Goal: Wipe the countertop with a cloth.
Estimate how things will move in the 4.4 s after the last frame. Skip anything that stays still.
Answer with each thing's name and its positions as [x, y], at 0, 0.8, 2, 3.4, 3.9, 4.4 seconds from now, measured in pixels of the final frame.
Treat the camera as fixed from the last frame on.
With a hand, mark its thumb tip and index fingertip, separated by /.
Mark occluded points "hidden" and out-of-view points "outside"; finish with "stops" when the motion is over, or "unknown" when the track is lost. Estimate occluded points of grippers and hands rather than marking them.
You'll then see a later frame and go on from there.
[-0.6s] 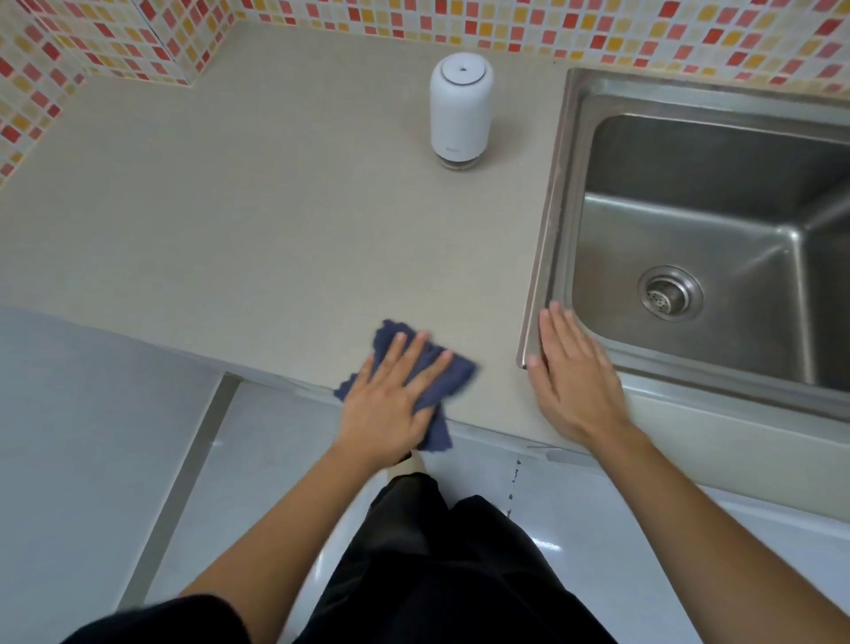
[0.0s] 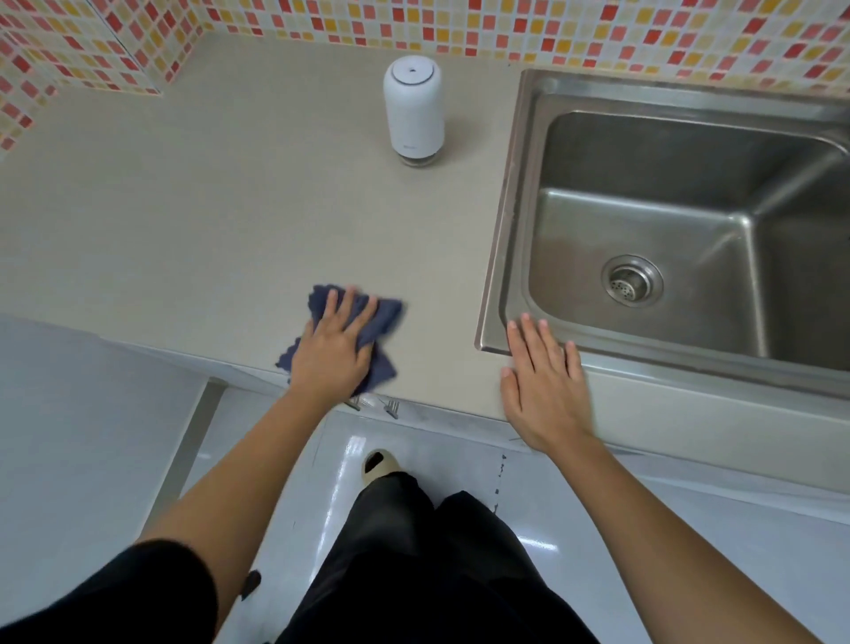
dark blue cloth: [345, 337] [174, 341] [269, 330] [664, 203] outside outside
left hand: [369, 338]/[368, 301] [177, 349]/[188, 312] [271, 354]/[304, 321] [711, 229]/[687, 147] outside outside
right hand: [513, 368]/[519, 321] [268, 306]/[294, 264] [430, 282]/[472, 256] [690, 178]/[677, 177] outside unknown

